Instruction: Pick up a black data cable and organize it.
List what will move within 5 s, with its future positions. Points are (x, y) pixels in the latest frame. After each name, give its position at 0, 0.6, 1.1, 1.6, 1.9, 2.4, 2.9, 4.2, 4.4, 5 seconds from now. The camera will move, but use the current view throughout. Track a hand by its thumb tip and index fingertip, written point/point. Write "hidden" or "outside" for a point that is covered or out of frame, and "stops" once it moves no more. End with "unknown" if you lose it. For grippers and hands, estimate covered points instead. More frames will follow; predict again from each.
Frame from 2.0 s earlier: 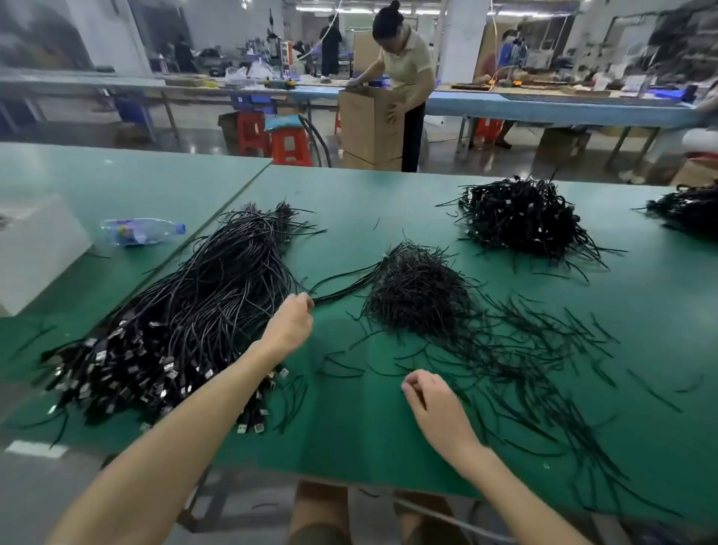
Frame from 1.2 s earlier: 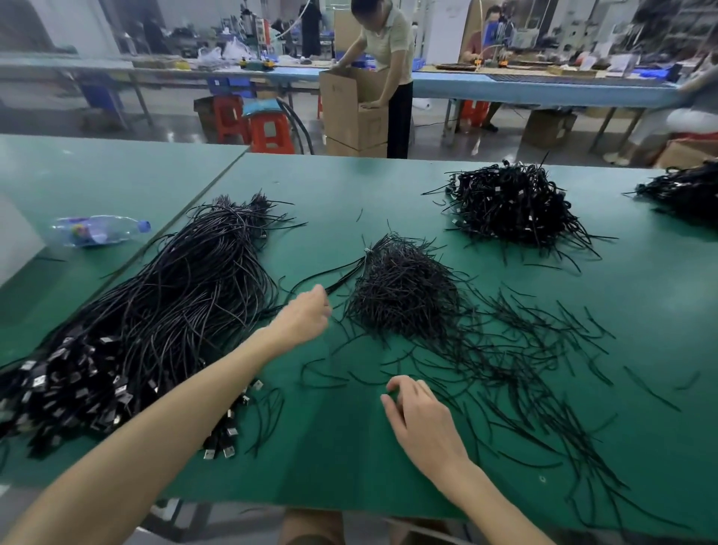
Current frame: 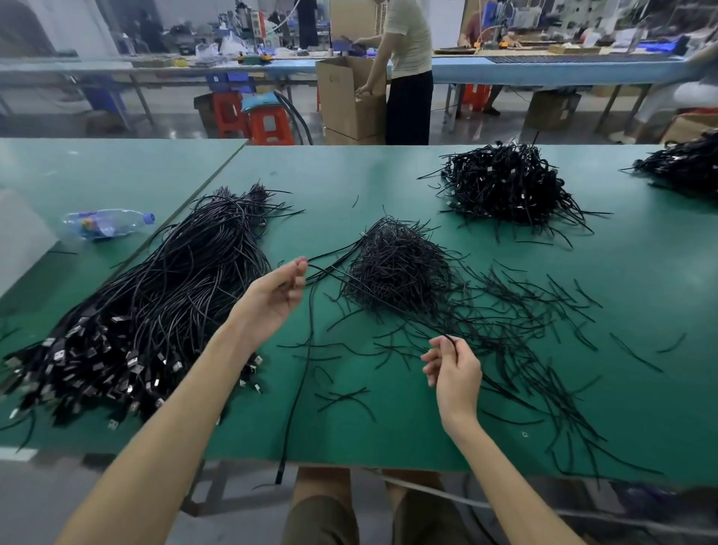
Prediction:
black USB data cable: (376, 299) (361, 338) (365, 356) (387, 348) (352, 344) (363, 351) (388, 359) (375, 346) (386, 346) (390, 376)
left hand: (297, 267)/(307, 264) (283, 265)/(295, 282) (341, 286)/(389, 311) (395, 362)/(408, 351) (332, 293)/(364, 301) (355, 320)/(388, 322) (408, 364)/(420, 389) (384, 328)/(410, 327) (390, 347)/(415, 336) (382, 370)/(374, 369)
right hand: (448, 341)/(431, 347) (399, 363)/(410, 334) (377, 371)/(381, 389) (399, 324)/(424, 363) (377, 374)/(400, 401) (379, 332)/(397, 366) (396, 328)/(415, 340) (375, 356)/(378, 345) (379, 358)/(380, 346) (394, 385)/(387, 374)

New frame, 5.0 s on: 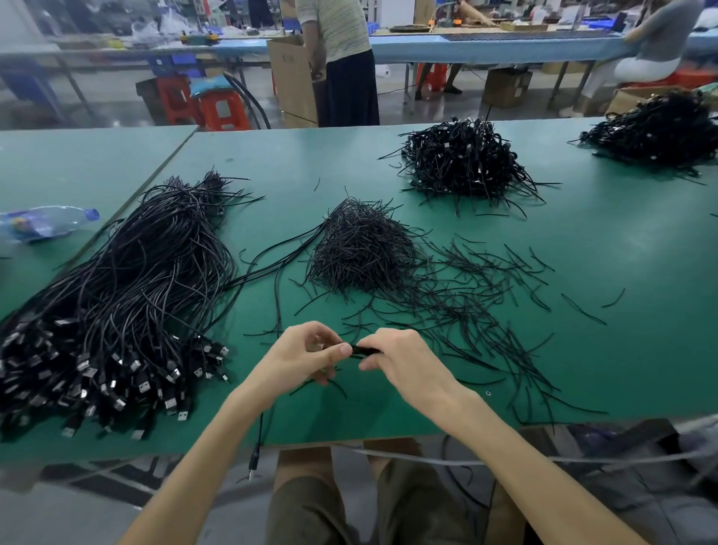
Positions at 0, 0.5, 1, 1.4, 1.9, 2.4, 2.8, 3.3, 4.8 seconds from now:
black USB data cable: (359, 351) (356, 359) (316, 319) (315, 320) (349, 319) (359, 332) (349, 340) (356, 354) (361, 367)
black twist tie: hidden hidden (343, 333) (349, 324) (345, 328) (349, 341) (344, 351) (347, 363) (362, 362)
left hand: (350, 345)/(343, 346) (346, 353)/(335, 381) (307, 322)/(316, 343) (308, 324)/(318, 344) (336, 323)/(340, 352) (341, 327)/(351, 363) (334, 337)/(337, 373) (343, 341)/(336, 380) (354, 377)/(377, 335)
right hand: (363, 359)/(356, 350) (356, 367)/(349, 338) (357, 334)/(352, 323) (365, 312)/(357, 315) (345, 320)/(362, 325) (345, 336)/(372, 347) (351, 356)/(362, 341) (350, 364)/(349, 365) (380, 354)/(377, 357)

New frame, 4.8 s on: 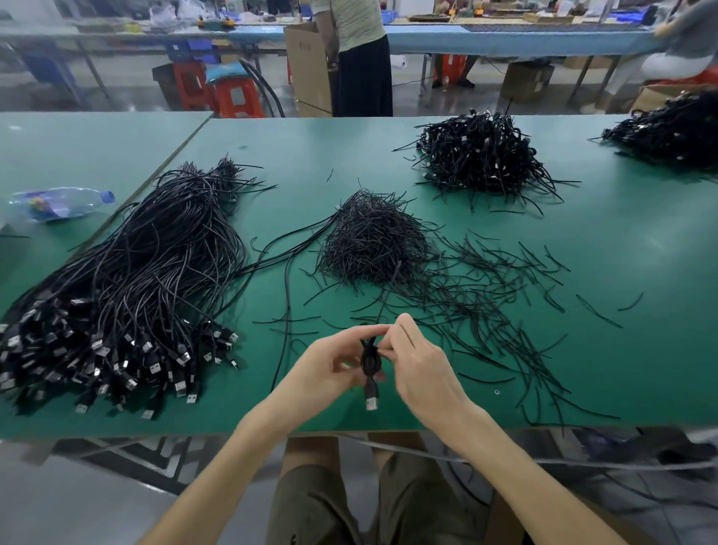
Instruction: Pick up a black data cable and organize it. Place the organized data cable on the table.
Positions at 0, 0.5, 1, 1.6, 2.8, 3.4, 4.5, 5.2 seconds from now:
black USB data cable: (370, 360) (387, 306) (379, 322) (372, 323) (447, 278) stops
black USB data cable: (287, 315) (287, 315) (287, 315) (287, 315) (291, 317) (334, 308) (362, 347) (352, 328)
left hand: (363, 370)/(388, 329) (387, 307)/(375, 316) (362, 332)/(389, 311) (367, 304)/(363, 303) (288, 330)/(277, 338) (314, 295)/(332, 300) (343, 350)/(361, 359) (357, 347)/(376, 351)
right hand: (390, 348)/(387, 351) (402, 316)/(396, 316) (392, 325)/(394, 325) (386, 339)/(382, 344) (459, 295)/(471, 274) (376, 328)/(369, 330) (370, 322)/(388, 359) (371, 303)/(377, 352)

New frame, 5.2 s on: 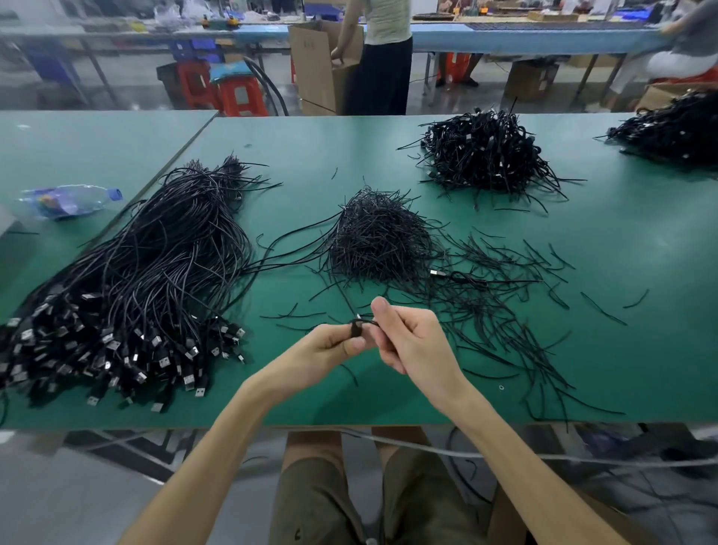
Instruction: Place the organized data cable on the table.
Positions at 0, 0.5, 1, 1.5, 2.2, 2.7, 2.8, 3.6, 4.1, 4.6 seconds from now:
black USB data cable: (360, 323) (345, 315) (353, 323) (341, 322) (346, 334) (324, 324) (323, 325) (337, 321) (339, 326) (347, 330)
left hand: (364, 343)/(383, 347) (352, 318)/(384, 320) (357, 329)/(357, 361) (333, 299)/(365, 292) (354, 324)/(371, 323) (321, 309)/(339, 315) (322, 310)/(339, 316) (345, 323)/(356, 345) (338, 331)/(343, 349) (346, 334)/(356, 343)
right hand: (378, 299)/(385, 348) (365, 293)/(374, 345) (367, 321)/(406, 346) (351, 312)/(369, 346) (365, 288)/(374, 333) (325, 339)/(330, 344) (324, 337)/(334, 347) (346, 334)/(334, 324) (334, 345)/(334, 317) (349, 348)/(344, 319)

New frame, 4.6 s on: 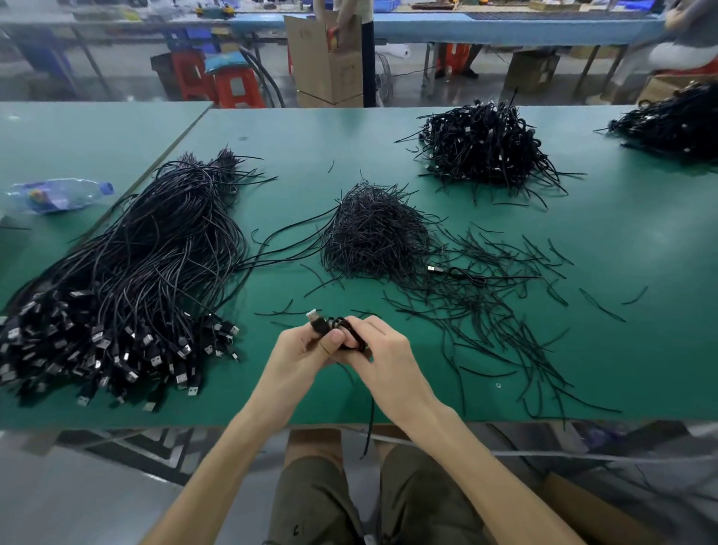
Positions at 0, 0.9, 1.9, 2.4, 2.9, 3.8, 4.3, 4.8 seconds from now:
black USB data cable: (342, 329) (345, 361) (315, 325) (311, 310) (303, 311) (357, 330) (363, 339) (360, 349)
black twist tie: hidden hidden hidden hidden (370, 341) (352, 346) (354, 347) (348, 357)
left hand: (341, 333)/(351, 342) (348, 359)/(338, 388) (303, 327)/(304, 354) (298, 312)/(309, 334) (293, 322)/(303, 333) (343, 324)/(343, 357) (346, 322)/(373, 344) (344, 334)/(363, 370)
right hand: (344, 347)/(340, 317) (381, 371)/(351, 360) (358, 354)/(372, 307) (343, 364)/(357, 359) (390, 340)/(393, 343) (357, 351)/(367, 347) (353, 352)/(350, 340) (343, 363)/(343, 323)

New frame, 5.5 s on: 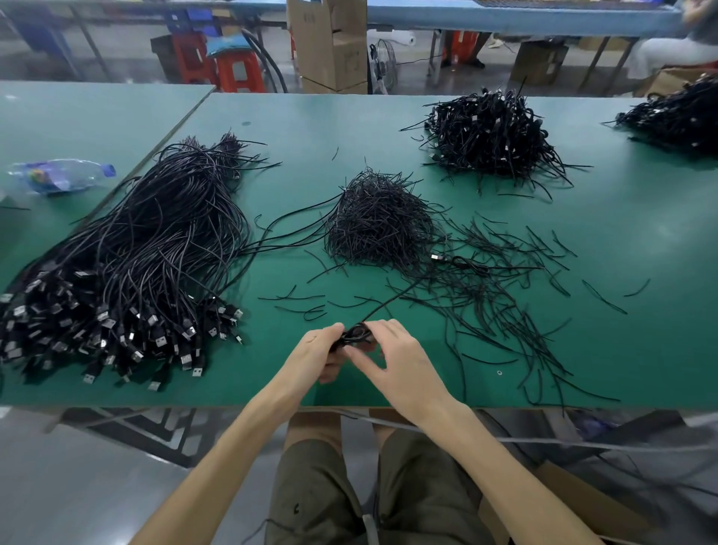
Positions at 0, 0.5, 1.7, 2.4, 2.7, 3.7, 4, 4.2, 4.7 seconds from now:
black USB data cable: (355, 335) (358, 325) (341, 341) (364, 309) (374, 295) (370, 312) (363, 312) (359, 320) (362, 323)
black twist tie: (344, 340) (348, 335) (346, 333) (365, 309) hidden hidden hidden hidden (363, 327)
left hand: (341, 323)/(346, 359) (343, 315)/(355, 352) (349, 303)/(351, 313) (350, 303)/(360, 293) (365, 293)/(369, 289) (365, 299)/(355, 307) (354, 297)/(347, 308) (353, 306)/(347, 314) (343, 329)/(371, 295)
right hand: (346, 347)/(353, 333) (345, 345)/(348, 336) (350, 334)/(364, 346) (368, 308)/(372, 322) (373, 302)/(376, 319) (361, 327)/(352, 335) (361, 327)/(355, 344) (367, 336)/(365, 345) (377, 319)/(380, 331)

